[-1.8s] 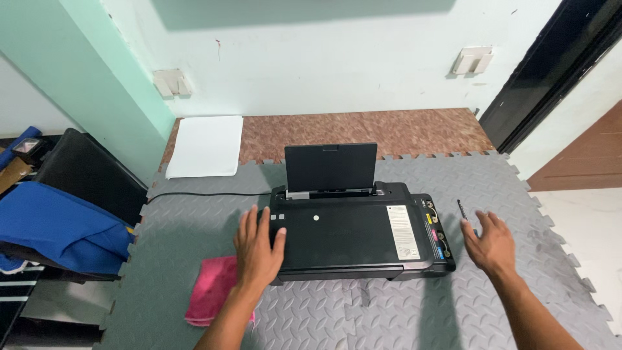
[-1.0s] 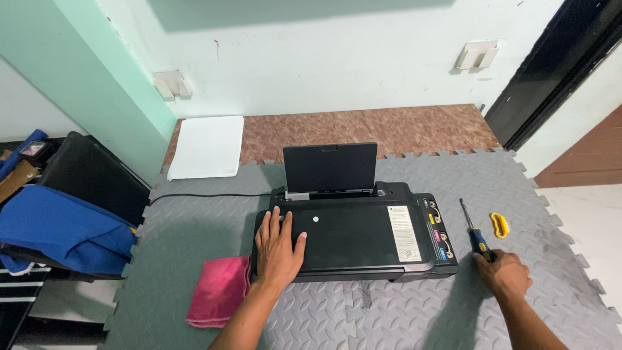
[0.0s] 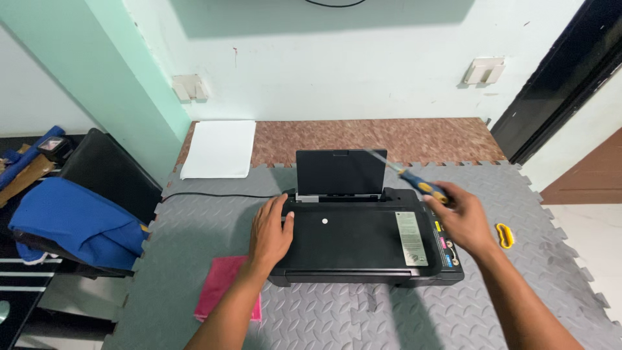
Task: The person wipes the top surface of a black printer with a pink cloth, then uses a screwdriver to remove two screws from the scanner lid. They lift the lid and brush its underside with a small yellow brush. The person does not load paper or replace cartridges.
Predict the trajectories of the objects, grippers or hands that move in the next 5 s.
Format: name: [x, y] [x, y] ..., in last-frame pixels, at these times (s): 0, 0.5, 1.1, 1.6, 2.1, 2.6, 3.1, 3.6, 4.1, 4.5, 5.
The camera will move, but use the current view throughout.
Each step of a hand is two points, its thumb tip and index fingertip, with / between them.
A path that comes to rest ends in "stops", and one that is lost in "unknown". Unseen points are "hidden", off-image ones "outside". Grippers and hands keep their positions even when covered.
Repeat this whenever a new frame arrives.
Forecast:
blue and yellow screwdriver: [412, 180] [333, 190] [312, 178] [303, 171] [296, 161] [295, 160] [290, 160] stops
left hand: [291, 214]/[283, 194] [278, 207]/[278, 189] [283, 197]/[284, 183] [287, 195]/[289, 192] [287, 194]/[288, 192] [293, 193]/[293, 184] [292, 190]/[293, 184] stops
right hand: [425, 199]/[430, 185] [351, 201]/[357, 183] [322, 187]/[326, 169] [305, 177]/[309, 158] [296, 167]/[300, 148] [297, 164]/[301, 147] [287, 158]/[294, 152] [284, 157]/[283, 142] [281, 155]/[281, 141] [285, 153]/[284, 140] [286, 153]/[285, 140]

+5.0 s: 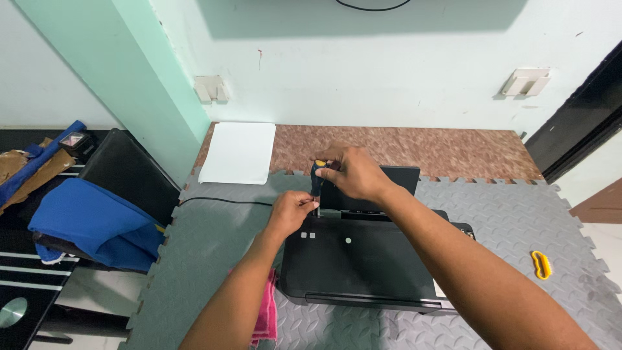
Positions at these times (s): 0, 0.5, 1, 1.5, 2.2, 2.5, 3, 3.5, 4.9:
right hand: [317, 172]/[316, 157] [318, 179]/[318, 160] [321, 177]/[318, 160] [318, 179]/[317, 161] [312, 179]/[307, 165] [312, 182]/[305, 169] [313, 178]/[311, 164] [309, 178]/[310, 166] [317, 175]/[313, 160]

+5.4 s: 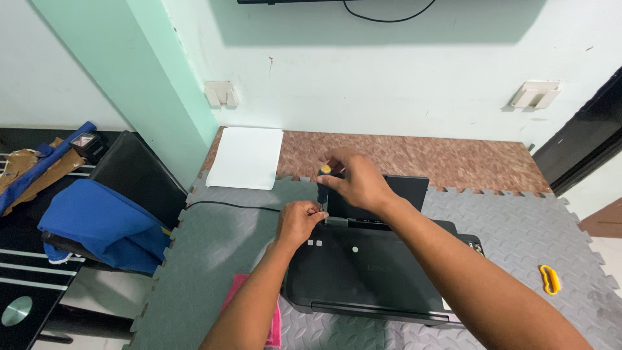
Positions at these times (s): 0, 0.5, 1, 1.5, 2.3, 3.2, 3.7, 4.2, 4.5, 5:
right hand: [321, 180]/[325, 164] [324, 178]/[320, 164] [321, 177]/[322, 165] [321, 178]/[325, 167] [324, 180]/[324, 163] [322, 188]/[325, 166] [324, 183]/[335, 172] [321, 187]/[319, 164] stops

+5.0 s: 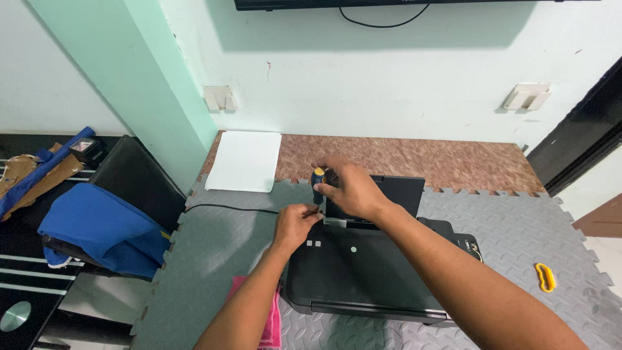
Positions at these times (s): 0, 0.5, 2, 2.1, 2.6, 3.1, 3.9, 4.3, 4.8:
blue and yellow screwdriver: [319, 188] [322, 185] [367, 202] [367, 205] [392, 227] [446, 245] [580, 295] outside outside
left hand: [320, 215]/[318, 210] [319, 218]/[317, 207] [334, 234]/[331, 231] [334, 234]/[331, 230] [346, 238]/[342, 234] [381, 251]/[374, 247] [517, 321]/[509, 311] outside/[550, 344] outside
right hand: [317, 187]/[317, 166] [322, 182]/[323, 159] [375, 187]/[385, 172] [379, 191]/[391, 184] [410, 221]/[413, 208] [461, 261]/[467, 255] [583, 311]/[593, 308] outside outside

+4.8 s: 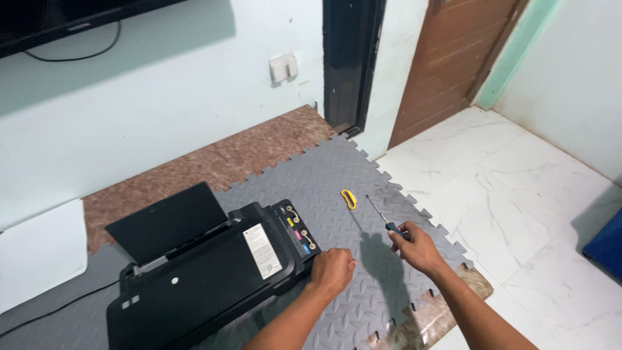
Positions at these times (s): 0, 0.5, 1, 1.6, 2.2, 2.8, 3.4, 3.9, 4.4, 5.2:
blue and yellow screwdriver: [391, 226] [388, 232] [388, 234] [386, 234] [343, 220] [275, 233] [253, 230] [237, 191] [222, 183] [213, 184]
left hand: [355, 263]/[347, 265] [355, 265]/[348, 266] [348, 263]/[345, 265] [350, 257]/[344, 258] [300, 239]/[298, 238] [218, 262]/[218, 256] [227, 238]/[227, 230] [235, 218]/[234, 216] [231, 213]/[232, 212] [228, 207]/[229, 205]
right hand: [390, 233]/[397, 237] [389, 238]/[393, 244] [389, 240]/[394, 245] [389, 242]/[395, 243] [346, 229]/[352, 227] [283, 242]/[285, 231] [262, 237]/[261, 227] [235, 195]/[241, 186] [218, 190]/[226, 173] [208, 190]/[213, 175]

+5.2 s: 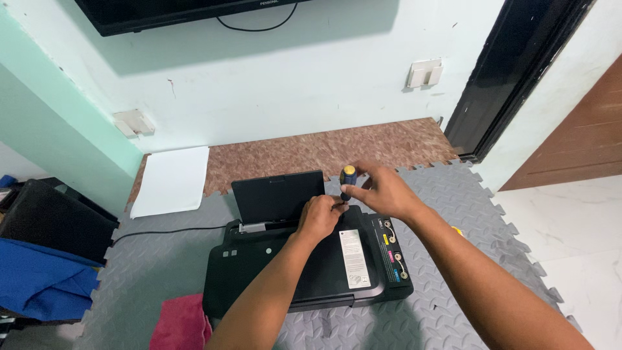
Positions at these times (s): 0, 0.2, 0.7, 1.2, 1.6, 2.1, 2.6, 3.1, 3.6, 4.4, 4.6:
right hand: [344, 188]/[350, 173] [342, 186]/[348, 173] [348, 184]/[349, 172] [340, 181]/[346, 173] [345, 180]/[346, 170] [339, 179]/[345, 166] [344, 181]/[346, 164] [348, 179]/[348, 160] [349, 178]/[354, 160] [344, 180]/[355, 166] [346, 180]/[350, 166]

